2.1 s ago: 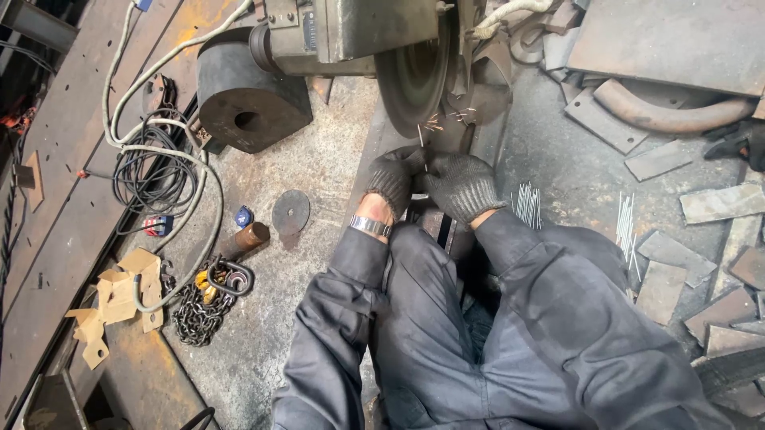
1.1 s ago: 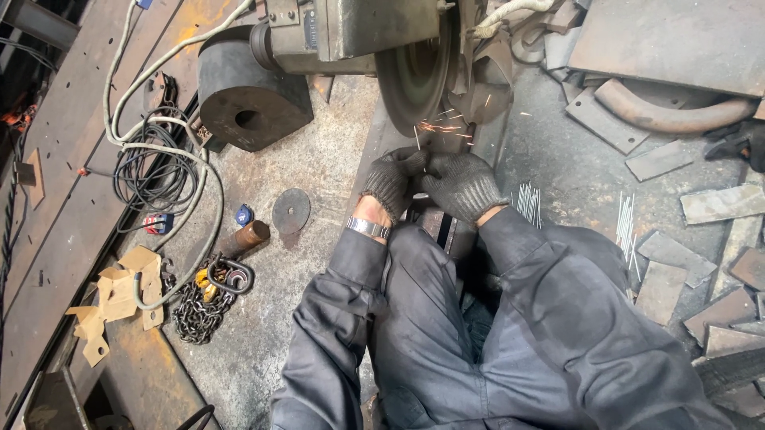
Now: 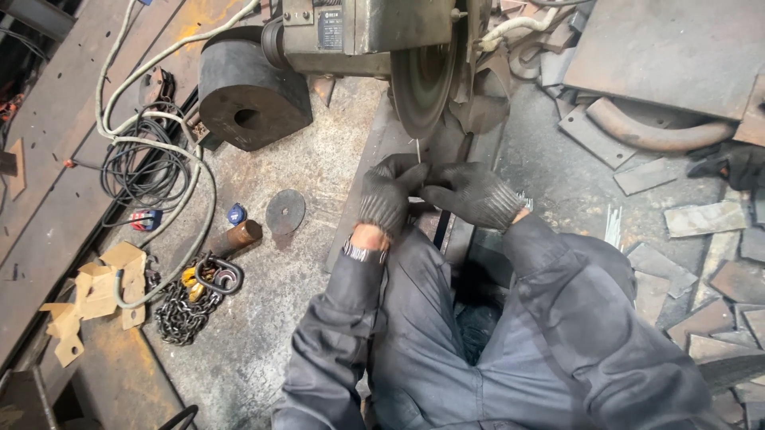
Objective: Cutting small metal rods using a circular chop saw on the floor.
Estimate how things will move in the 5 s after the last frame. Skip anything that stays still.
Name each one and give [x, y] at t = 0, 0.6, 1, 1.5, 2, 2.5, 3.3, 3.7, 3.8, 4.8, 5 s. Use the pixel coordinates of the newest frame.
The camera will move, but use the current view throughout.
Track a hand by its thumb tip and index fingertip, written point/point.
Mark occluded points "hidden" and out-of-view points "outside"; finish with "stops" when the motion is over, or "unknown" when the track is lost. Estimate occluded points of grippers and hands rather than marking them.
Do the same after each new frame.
thin silver metal rod: [418, 154] [444, 185] [467, 173] [449, 158] [448, 145] [442, 148] [438, 145] stops
left hand: [430, 166]/[428, 165] [432, 178]/[439, 173] [469, 175]/[468, 164] [458, 165]/[452, 167] [451, 156]/[451, 152] [438, 164]/[436, 158] [439, 156]/[440, 149] stops
right hand: [425, 190]/[431, 186] [444, 173]/[442, 168] [465, 187]/[468, 181] [460, 186]/[465, 193] [448, 172]/[451, 180] [437, 177]/[448, 185] [444, 175]/[450, 179] [435, 178]/[446, 184] stops

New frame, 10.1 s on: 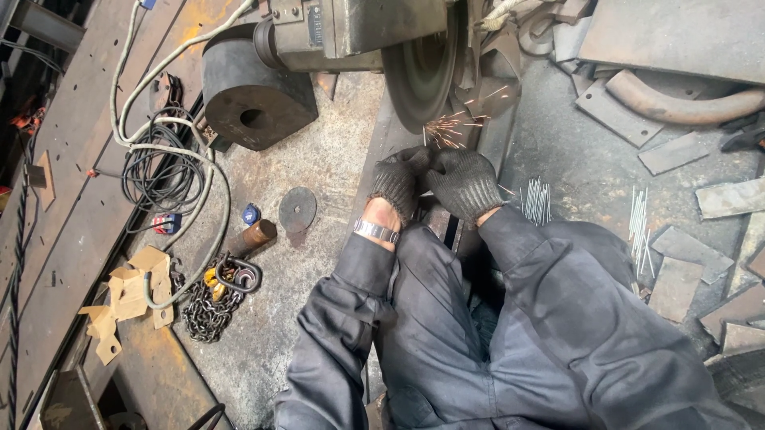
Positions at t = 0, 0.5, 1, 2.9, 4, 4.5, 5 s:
thin silver metal rod: hidden hidden hidden hidden [725, 186] [393, 228] [421, 182]
left hand: [429, 151]/[425, 150] [410, 151]/[423, 150] [435, 159]/[428, 158] unknown
right hand: [429, 175]/[437, 176] [426, 176]/[437, 177] [423, 181]/[440, 186] [634, 202]/[651, 189] [750, 231]/[751, 214] [411, 268]/[414, 253] [426, 222]/[422, 218]

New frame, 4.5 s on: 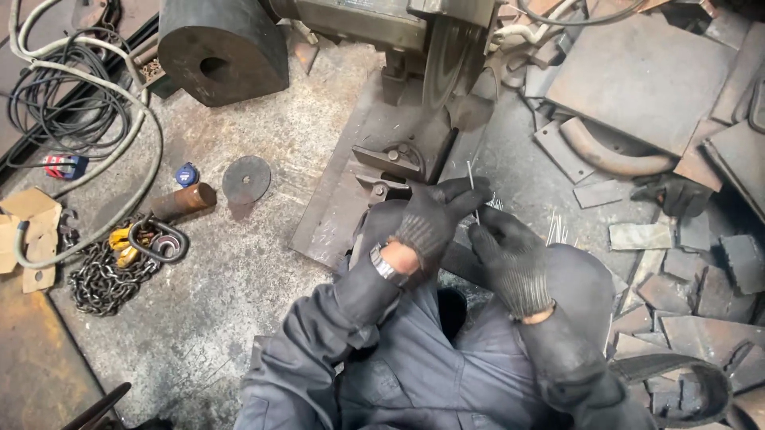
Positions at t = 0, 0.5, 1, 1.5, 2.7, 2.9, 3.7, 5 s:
thin silver metal rod: [473, 189] [469, 166] [454, 152] [452, 149] [442, 148] [444, 147] stops
left hand: [487, 192]/[488, 185] [484, 174]/[474, 175] [458, 165]/[457, 161] [456, 165]/[451, 161] [448, 161]/[444, 157] [449, 158]/[448, 156] [447, 160]/[442, 155] [449, 156]/[443, 150]
right hand: [476, 228]/[476, 218] [466, 202]/[459, 200] [451, 185]/[449, 183] [451, 183]/[457, 191] [440, 178]/[449, 184] [444, 177]/[450, 185] [443, 179]/[450, 186] [447, 174]/[452, 179]

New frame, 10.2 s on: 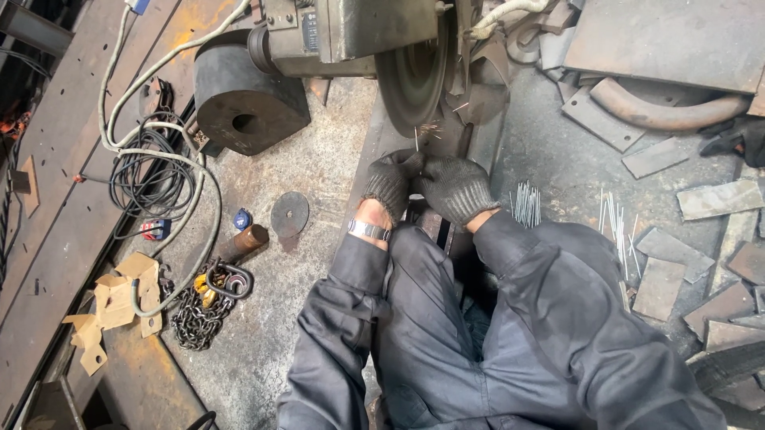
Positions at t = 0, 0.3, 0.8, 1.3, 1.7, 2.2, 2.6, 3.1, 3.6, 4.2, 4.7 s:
thin silver metal rod: [417, 143] [422, 141] [419, 142] [420, 141] [419, 142] [415, 142] [420, 140] [419, 141] [412, 143] [438, 183] [462, 161]
left hand: [427, 157]/[423, 154] [423, 150]/[425, 149] [424, 155]/[420, 151] [424, 150]/[424, 150] [423, 154]/[422, 150] [420, 157]/[416, 155] [423, 150]/[424, 150] [423, 152]/[420, 149] [423, 160]/[417, 157] [427, 202]/[428, 191] [468, 181]/[465, 169]
right hand: [418, 180]/[430, 185] [420, 175]/[436, 184] [416, 178]/[425, 183] [418, 176]/[433, 182] [418, 181]/[432, 184] [413, 179]/[425, 185] [414, 174]/[434, 182] [416, 178]/[430, 182] [415, 180]/[421, 187] [446, 177]/[449, 146] [466, 175]/[470, 177]

